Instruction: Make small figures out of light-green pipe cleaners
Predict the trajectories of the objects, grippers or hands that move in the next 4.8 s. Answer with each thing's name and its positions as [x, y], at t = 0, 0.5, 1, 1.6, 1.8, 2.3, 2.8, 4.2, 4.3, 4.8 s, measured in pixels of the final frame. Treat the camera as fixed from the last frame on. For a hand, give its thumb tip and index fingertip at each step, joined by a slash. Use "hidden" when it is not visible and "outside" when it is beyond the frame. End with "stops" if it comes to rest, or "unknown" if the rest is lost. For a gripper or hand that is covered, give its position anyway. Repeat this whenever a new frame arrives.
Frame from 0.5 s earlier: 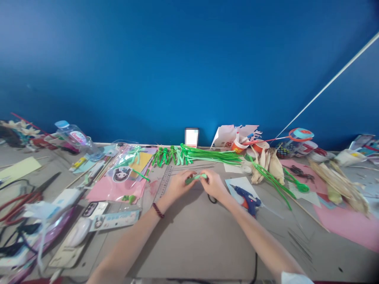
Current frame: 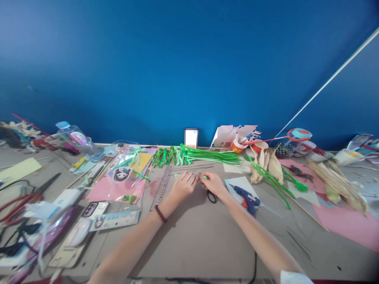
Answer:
light-green pipe cleaner figure: [200, 178] [201, 178] [201, 180] [196, 177] [199, 176] [200, 179] [187, 187] [195, 178] stops
left hand: [195, 181]/[199, 177] [195, 181]/[200, 176] [194, 180]/[195, 184] [197, 179]/[196, 181] [194, 176]/[196, 174] [191, 176]/[195, 179] [198, 181]/[194, 184] [198, 175]/[198, 178] stops
right hand: [202, 179]/[200, 182] [202, 179]/[200, 181] [200, 180]/[196, 180] [200, 178]/[196, 178] [200, 177]/[198, 177] [200, 178]/[196, 177] [202, 179]/[194, 180] [201, 172]/[198, 163] [201, 172]/[198, 163] [200, 174]/[197, 170]

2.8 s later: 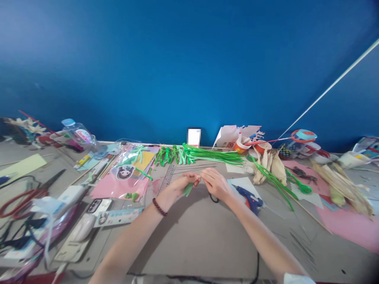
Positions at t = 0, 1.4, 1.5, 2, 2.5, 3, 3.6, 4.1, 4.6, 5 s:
light-green pipe cleaner figure: [190, 186] [197, 177] [198, 177] [197, 175] [197, 180] [197, 181] [200, 183] [200, 182] [201, 183] [202, 185]
left hand: [201, 180]/[196, 183] [201, 174]/[201, 177] [201, 174]/[200, 175] [199, 176]/[201, 176] [200, 174]/[202, 177] [201, 175]/[202, 177] [205, 178]/[206, 179] [203, 176]/[205, 175] [205, 177]/[205, 179] [205, 178]/[205, 180]
right hand: [205, 178]/[197, 179] [204, 172]/[201, 162] [204, 171]/[201, 162] [203, 173]/[200, 169] [203, 174]/[199, 165] [204, 174]/[198, 166] [205, 176]/[198, 169] [205, 174]/[199, 168] [205, 175]/[199, 167] [205, 176]/[197, 170]

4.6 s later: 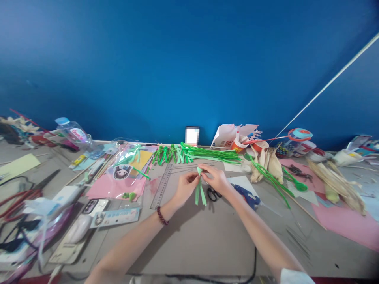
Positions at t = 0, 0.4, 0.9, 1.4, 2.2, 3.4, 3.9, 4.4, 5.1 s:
light-green pipe cleaner figure: [199, 182] [200, 184] [199, 181] [198, 173] [198, 172] [197, 173] [196, 175] [197, 179] [198, 180]
right hand: [203, 174]/[197, 166] [203, 175]/[195, 169] [202, 174]/[196, 166] [201, 173]/[198, 167] [202, 171]/[199, 166] [202, 172]/[198, 168] [203, 169]/[200, 165] [200, 173]/[202, 180] [200, 173]/[202, 183]

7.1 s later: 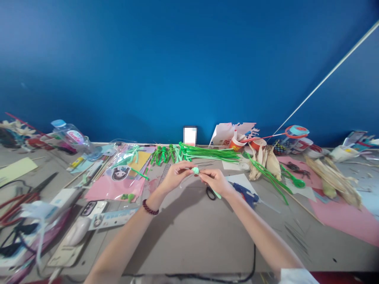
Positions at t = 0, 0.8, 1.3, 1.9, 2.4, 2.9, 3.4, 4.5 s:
right hand: [199, 175]/[195, 179] [204, 172]/[197, 170] [203, 172]/[196, 171] [201, 172]/[196, 172] [201, 173]/[196, 173] [202, 172]/[198, 171] [200, 174]/[197, 175] [198, 175]/[195, 173]

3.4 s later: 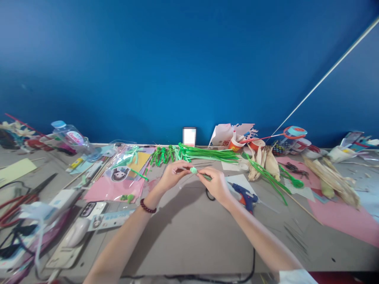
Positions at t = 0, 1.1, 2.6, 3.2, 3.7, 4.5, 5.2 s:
light-green pipe cleaner figure: [197, 172] [195, 173] [182, 172] [183, 182] [185, 184] [192, 187] [192, 186]
blue hot glue gun: [246, 195] [246, 195] [246, 195] [246, 195] [247, 196] [249, 193] [216, 192]
left hand: [192, 171]/[194, 169] [194, 175]/[195, 169] [186, 167]/[185, 169] [186, 178]/[185, 179] [189, 182]/[187, 181] [194, 186]/[197, 186] [194, 186]/[190, 187]
right hand: [199, 174]/[196, 175] [197, 175]/[194, 173] [200, 188]/[198, 191] [211, 205]/[207, 201] [241, 201]/[252, 218] [245, 201]/[244, 202] [214, 201]/[214, 200]

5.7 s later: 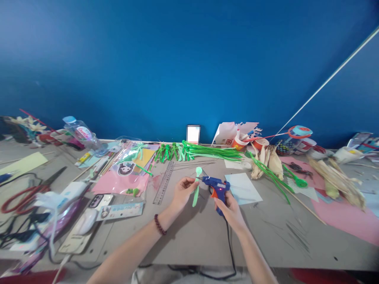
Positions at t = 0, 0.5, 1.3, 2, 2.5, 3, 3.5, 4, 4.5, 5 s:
light-green pipe cleaner figure: [197, 182] [198, 183] [195, 180] [197, 183] [196, 183] [196, 182] [194, 180] [183, 172] stops
blue hot glue gun: [218, 188] [218, 188] [220, 187] [219, 188] [220, 188] [222, 187] [250, 188] [251, 191] stops
thin metal wire: [200, 194] [200, 194] [200, 194] [200, 194] [200, 194] [200, 194] [200, 194] [200, 194] [200, 196] [202, 212]
left hand: [200, 183]/[195, 183] [200, 184]/[195, 183] [198, 182]/[194, 182] [199, 183]/[195, 184] [199, 183]/[195, 183] [198, 183]/[194, 182] [195, 180]/[192, 181] [184, 172]/[181, 173] stops
right hand: [216, 198]/[215, 196] [215, 197]/[215, 195] [217, 198]/[217, 196] [216, 198]/[216, 197] [216, 198]/[217, 196] [218, 197]/[221, 197] [248, 193]/[246, 198] [249, 196]/[252, 205] [206, 214]/[201, 200] [209, 235]/[204, 220]

